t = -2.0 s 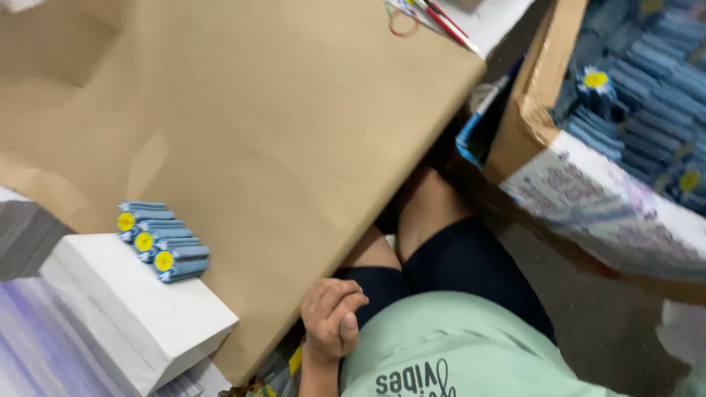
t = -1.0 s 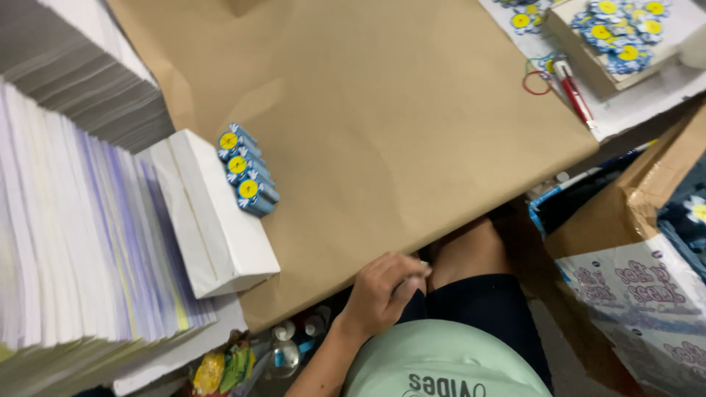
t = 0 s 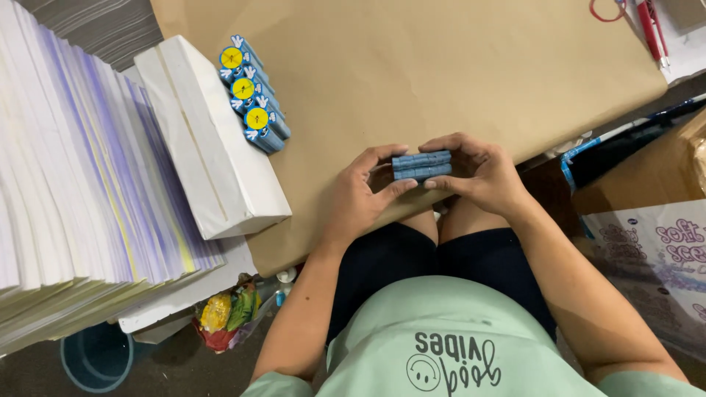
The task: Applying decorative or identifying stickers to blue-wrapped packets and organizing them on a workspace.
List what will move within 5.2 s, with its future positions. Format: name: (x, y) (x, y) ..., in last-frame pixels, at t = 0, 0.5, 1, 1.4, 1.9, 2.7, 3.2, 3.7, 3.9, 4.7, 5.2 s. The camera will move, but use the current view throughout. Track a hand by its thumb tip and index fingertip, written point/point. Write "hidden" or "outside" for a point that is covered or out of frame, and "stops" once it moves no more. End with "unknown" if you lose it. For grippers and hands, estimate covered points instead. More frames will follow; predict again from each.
blue stack of clock-shaped cutouts: (421, 167) (419, 173) (421, 178) (422, 181) (422, 185) (416, 185) (410, 177) stops
left hand: (415, 182)/(403, 150) (425, 188)/(416, 155) (422, 192)/(416, 160) (429, 197)/(419, 168) (426, 198)/(418, 169) (422, 197)/(413, 164) (424, 187)/(406, 162) (420, 187)/(405, 162) (422, 189)/(405, 164) (420, 187)/(416, 163) (420, 188)/(413, 162)
right hand: (430, 182)/(426, 148) (431, 187)/(427, 157) (433, 194)/(431, 159) (434, 198)/(429, 165) (438, 199)/(434, 169) (437, 202)/(429, 169) (439, 184)/(423, 159) (440, 184)/(420, 165) (438, 181)/(426, 165) (441, 176)/(428, 153) (442, 176)/(428, 154)

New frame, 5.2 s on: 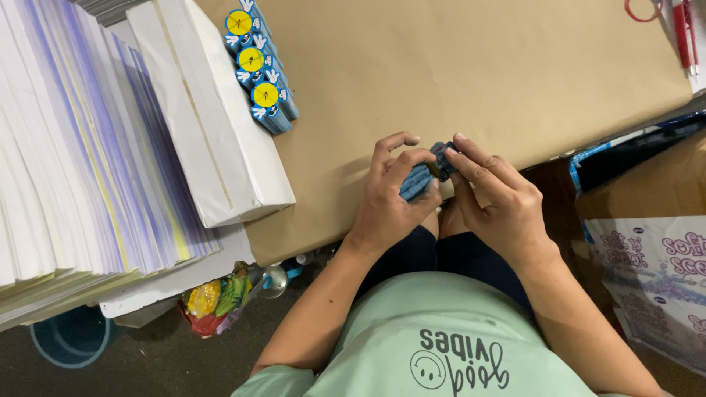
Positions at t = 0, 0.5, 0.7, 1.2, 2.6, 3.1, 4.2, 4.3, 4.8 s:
blue stack of clock-shaped cutouts: (428, 172) (428, 173) (427, 173) (426, 173) (427, 173) (429, 172) (428, 175) (430, 177) (429, 190)
left hand: (435, 183)/(431, 155) (442, 182)/(429, 161) (435, 175)/(424, 162) (431, 176)/(432, 158) (432, 177)/(433, 167) (431, 176)/(433, 167) (432, 181)/(431, 166) (432, 183)/(430, 166) (440, 210)/(424, 167)
right hand: (460, 172)/(450, 148) (459, 174)/(449, 151) (459, 172)/(451, 150) (464, 170)/(452, 149) (458, 179)/(447, 169) (448, 183)/(446, 169) (530, 111)/(590, 41) (494, 157)/(508, 86) (447, 205)/(435, 165)

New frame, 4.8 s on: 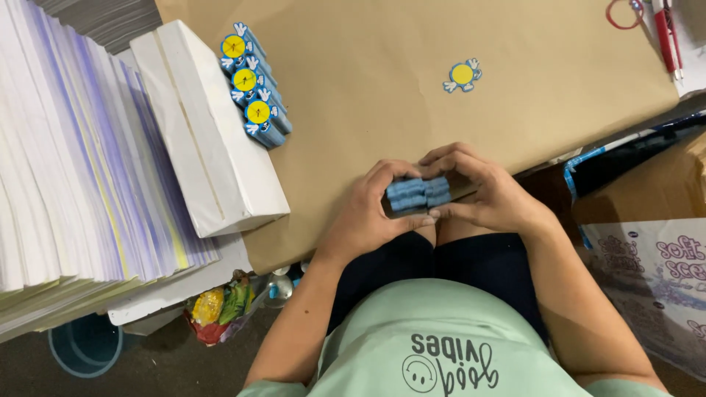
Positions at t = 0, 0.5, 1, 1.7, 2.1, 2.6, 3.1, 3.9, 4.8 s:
left hand: (429, 214)/(412, 172) (413, 211)/(407, 170) (413, 213)/(404, 172) (407, 218)/(403, 181) (407, 215)/(401, 178) (407, 217)/(401, 180) (408, 217)/(401, 181) (411, 222)/(402, 182) (414, 206)/(409, 183)
right hand: (437, 209)/(424, 170) (428, 212)/(425, 177) (422, 214)/(417, 175) (423, 214)/(418, 179) (421, 214)/(418, 174) (421, 214)/(415, 179) (421, 213)/(418, 179) (428, 210)/(423, 179) (424, 205)/(421, 190)

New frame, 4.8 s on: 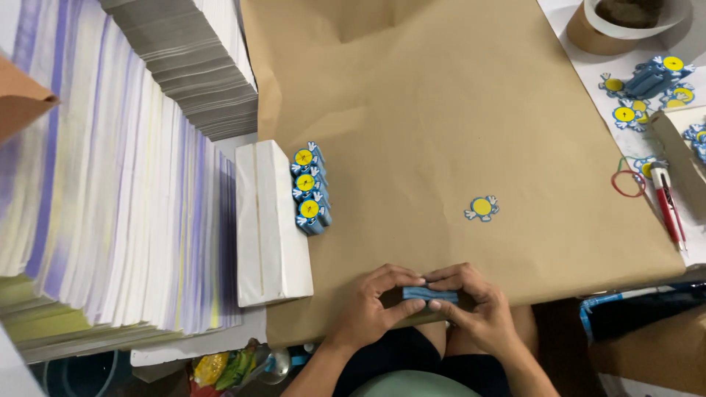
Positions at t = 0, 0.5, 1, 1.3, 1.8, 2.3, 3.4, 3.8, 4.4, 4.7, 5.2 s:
blue stack of clock-shaped cutouts: (430, 296) (433, 293) (429, 294) (428, 291) (427, 291) (425, 278) (434, 279) (431, 286) (432, 286) (429, 281) (427, 274)
left hand: (422, 303)/(420, 282) (427, 302)/(423, 284) (427, 303)/(422, 284) (428, 302)/(424, 284) (424, 312)/(424, 277) (419, 301)/(414, 257) (422, 290)/(422, 269) (420, 293)/(420, 271) (423, 295)/(422, 275) (421, 283)/(421, 266) (404, 263)/(434, 252)
right hand: (432, 304)/(431, 289) (432, 304)/(433, 284) (435, 308)/(433, 286) (434, 300)/(432, 288) (435, 301)/(432, 284) (431, 304)/(427, 262) (433, 291)/(434, 271) (432, 294)/(430, 275) (434, 295)/(432, 276) (432, 317)/(436, 260) (426, 306)/(453, 245)

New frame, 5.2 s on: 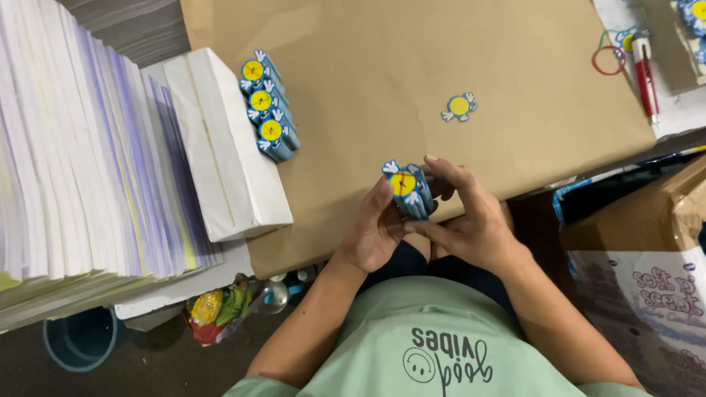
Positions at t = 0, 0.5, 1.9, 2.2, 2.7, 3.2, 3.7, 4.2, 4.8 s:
blue stack of clock-shaped cutouts: (410, 192) (418, 198) (406, 202) (408, 208) stops
red and white utility knife: (646, 79) (646, 79) hidden (464, 203) (460, 211) (458, 211) (460, 214) (465, 211) (469, 205)
left hand: (384, 183)/(416, 169) (386, 173)/(433, 180) (433, 247)/(416, 164) (431, 242)/(421, 184) (424, 237)/(422, 188) stops
right hand: (412, 226)/(436, 156) (437, 235)/(414, 165) unknown

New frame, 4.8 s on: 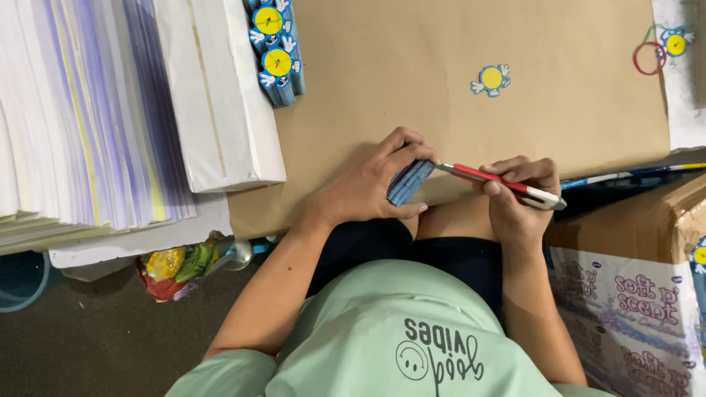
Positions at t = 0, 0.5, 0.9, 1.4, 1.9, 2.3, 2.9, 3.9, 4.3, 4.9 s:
blue stack of clock-shaped cutouts: (409, 182) (410, 183) (412, 175) (414, 185) (412, 187) (413, 188) (415, 191) stops
red and white utility knife: (500, 184) (497, 190) (490, 188) (516, 208) (529, 198) (499, 214) (646, 240) outside outside (506, 214)
left hand: (424, 212)/(436, 160) (423, 213)/(434, 161) (424, 217)/(435, 164) (429, 217)/(438, 167) (427, 218)/(434, 168) (426, 219)/(439, 172) (429, 215)/(441, 169) (432, 223)/(445, 175) (430, 225)/(442, 177) (435, 228)/(444, 171)
right hand: (488, 189)/(511, 182) (487, 194)/(506, 186) (490, 200)/(492, 195) (516, 215)/(509, 203) (553, 248)/(530, 212) (501, 238)/(502, 224) (624, 258)/(612, 231) outside outside (513, 225)/(506, 208)

